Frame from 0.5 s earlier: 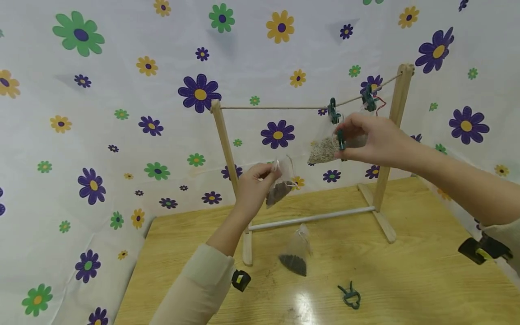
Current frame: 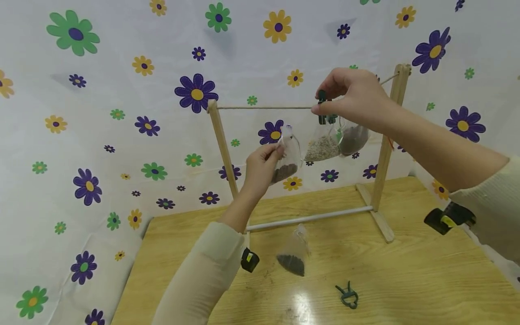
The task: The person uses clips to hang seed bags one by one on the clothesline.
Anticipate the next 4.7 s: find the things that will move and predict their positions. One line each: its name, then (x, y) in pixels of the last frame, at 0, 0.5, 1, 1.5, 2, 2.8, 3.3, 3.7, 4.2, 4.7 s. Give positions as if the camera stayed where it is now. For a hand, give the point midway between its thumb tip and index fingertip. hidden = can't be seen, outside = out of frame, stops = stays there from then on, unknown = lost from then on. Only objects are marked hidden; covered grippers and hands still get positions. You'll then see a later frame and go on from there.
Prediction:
mesh bag of brown seeds: (286, 160) (287, 148) (294, 143) (291, 140) (288, 141) stops
dark green plastic clip: (322, 107) (298, 95) (284, 105) (292, 111) stops
left hand: (275, 150) (280, 136) (285, 131) (281, 130) (279, 131) (268, 168) (269, 207) (280, 226) (284, 239) (283, 245)
right hand: (305, 109) (284, 93) (269, 102) (277, 106) (283, 109) (302, 122) (310, 175) (307, 213) (313, 248) (325, 272)

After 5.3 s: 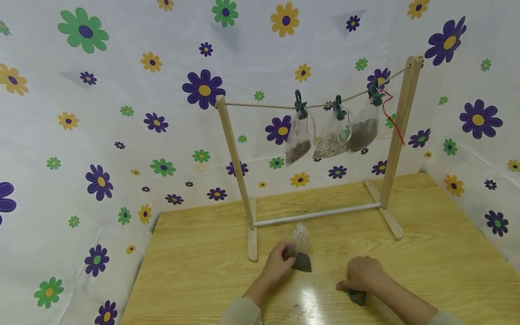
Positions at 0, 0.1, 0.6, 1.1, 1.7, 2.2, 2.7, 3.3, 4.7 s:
mesh bag of black seeds: (301, 250) (302, 250) (301, 251) (294, 246) (283, 229) (273, 206) (261, 173) (268, 153) hidden
dark green plastic clip: (357, 295) (356, 295) (358, 292) (337, 259) (326, 226) (312, 196) (290, 157) (266, 106) hidden
left hand: (286, 245) (287, 245) (288, 246) (283, 243) (272, 226) (262, 200) (253, 166) (255, 141) unknown
right hand: (334, 278) (334, 279) (333, 277) (320, 260) (309, 227) (296, 198) (278, 161) (259, 109) unknown

